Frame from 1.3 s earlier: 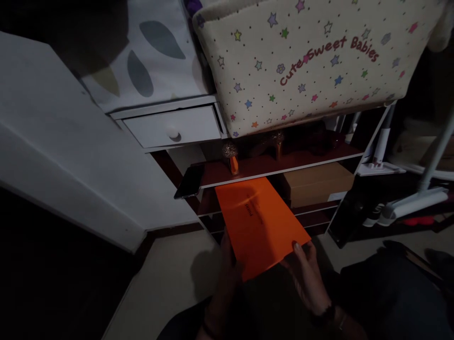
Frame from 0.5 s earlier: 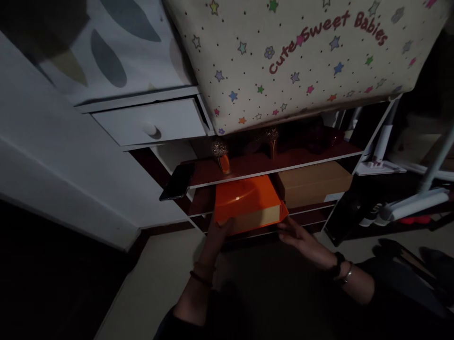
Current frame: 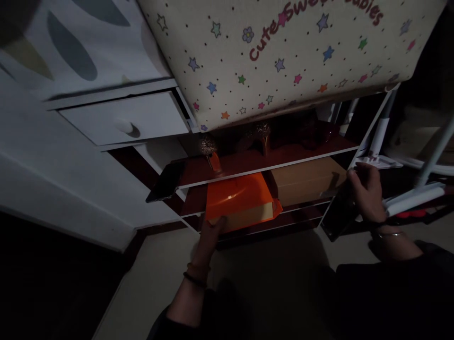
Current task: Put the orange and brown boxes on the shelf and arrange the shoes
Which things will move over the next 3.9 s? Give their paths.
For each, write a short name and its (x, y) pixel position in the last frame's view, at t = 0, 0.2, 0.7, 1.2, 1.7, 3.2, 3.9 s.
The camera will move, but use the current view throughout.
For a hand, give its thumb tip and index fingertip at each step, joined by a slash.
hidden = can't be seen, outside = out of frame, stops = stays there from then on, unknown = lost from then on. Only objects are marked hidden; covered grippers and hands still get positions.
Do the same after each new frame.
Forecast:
orange shoe box: (241, 201) (241, 199) (242, 194) (240, 194) (241, 195) (236, 191) (236, 191)
brown UGG shoe box: (308, 181) (306, 181) (302, 181) (299, 182) (299, 181) (318, 172) (318, 172)
glittery gold high heel: (260, 135) (260, 135) (260, 135) (260, 135) (260, 135) hidden (238, 147)
left hand: (224, 215)/(223, 213) (224, 212)/(222, 211) (227, 203)/(223, 203) (225, 202)/(221, 200) (225, 202)/(222, 202) (219, 149)/(207, 147) (220, 149)/(211, 140)

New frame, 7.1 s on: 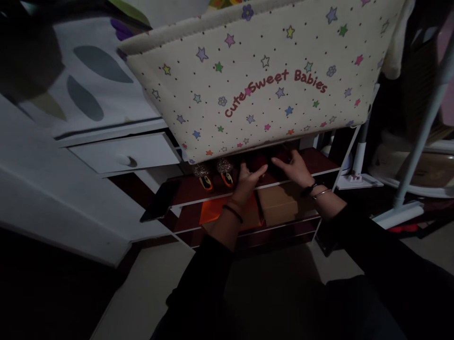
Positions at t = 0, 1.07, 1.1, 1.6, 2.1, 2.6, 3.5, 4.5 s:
right hand: (271, 159)/(276, 149) (269, 167)/(274, 152) (269, 167)/(274, 152) (275, 167)/(285, 152) (272, 225)/(273, 203) outside/(310, 255) (308, 307)/(291, 285) (279, 183)/(264, 169)

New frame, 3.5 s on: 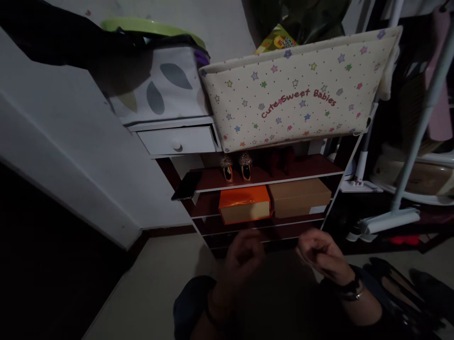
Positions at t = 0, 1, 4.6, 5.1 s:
orange shoe box: (245, 204) (245, 204) (228, 265) (233, 245)
brown UGG shoe box: (299, 197) (299, 197) (324, 226) (310, 205)
left hand: (259, 258)/(257, 236) (210, 215)/(210, 229) (219, 314)/(202, 304) (227, 301)/(239, 300)
right hand: (312, 255)/(300, 241) (290, 176)/(278, 163) (367, 252)/(362, 245) (332, 217)/(336, 216)

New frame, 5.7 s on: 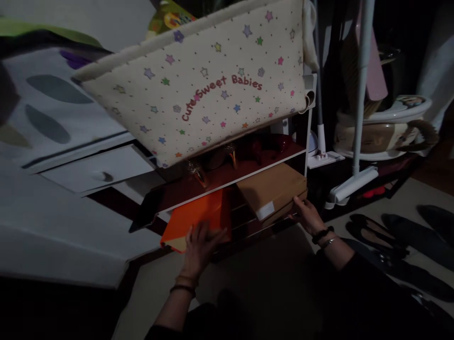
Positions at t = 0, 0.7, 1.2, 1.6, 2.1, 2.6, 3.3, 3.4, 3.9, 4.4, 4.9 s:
brown UGG shoe box: (273, 192) (274, 184) (270, 189) (270, 189) (270, 189) (270, 189) (270, 186) (270, 187) (271, 188) (268, 191) (269, 206)
right hand: (292, 196)/(295, 197) (300, 180)/(300, 187) (256, 235)/(269, 246) (286, 232)/(287, 255) (294, 233)/(291, 256) (294, 207)/(297, 212) (274, 218)/(269, 200) (275, 216)/(267, 201) (280, 213)/(266, 204) (277, 219)/(262, 214) (294, 243)/(275, 243)

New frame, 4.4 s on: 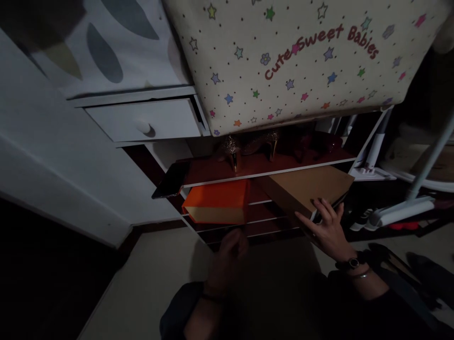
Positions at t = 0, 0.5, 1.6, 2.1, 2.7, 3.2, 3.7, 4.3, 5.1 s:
brown UGG shoe box: (309, 192) (311, 208) (322, 243) (341, 249) (323, 235) (310, 211) (303, 201) (302, 190) (306, 186)
left hand: (241, 230)/(238, 246) (266, 221)/(272, 223) (259, 220)/(284, 215) (285, 233)/(264, 211) (282, 236)/(270, 212) (275, 236)/(267, 211) (278, 224)/(265, 202) (277, 207)/(268, 193) (280, 198)/(271, 187)
right hand: (307, 225)/(297, 215) (327, 257)/(313, 252) (343, 307)/(344, 305) unknown

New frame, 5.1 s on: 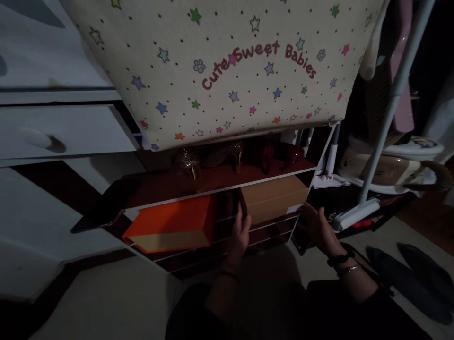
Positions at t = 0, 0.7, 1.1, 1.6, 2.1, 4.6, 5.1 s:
orange shoe box: (172, 225) (172, 225) (172, 225) (172, 225) (172, 225) (212, 289) (208, 286)
left hand: (248, 214)/(240, 201) (250, 214)/(241, 201) (251, 215)/(242, 201) (240, 233)/(235, 222) (169, 263)/(172, 260) (164, 304)/(171, 286) (172, 307)/(162, 287)
right hand: (321, 205)/(302, 202) (322, 205)/(303, 202) (323, 206)/(304, 202) (306, 225)/(294, 227) (241, 258)/(238, 247) (241, 333)/(276, 269) (245, 312)/(272, 264)

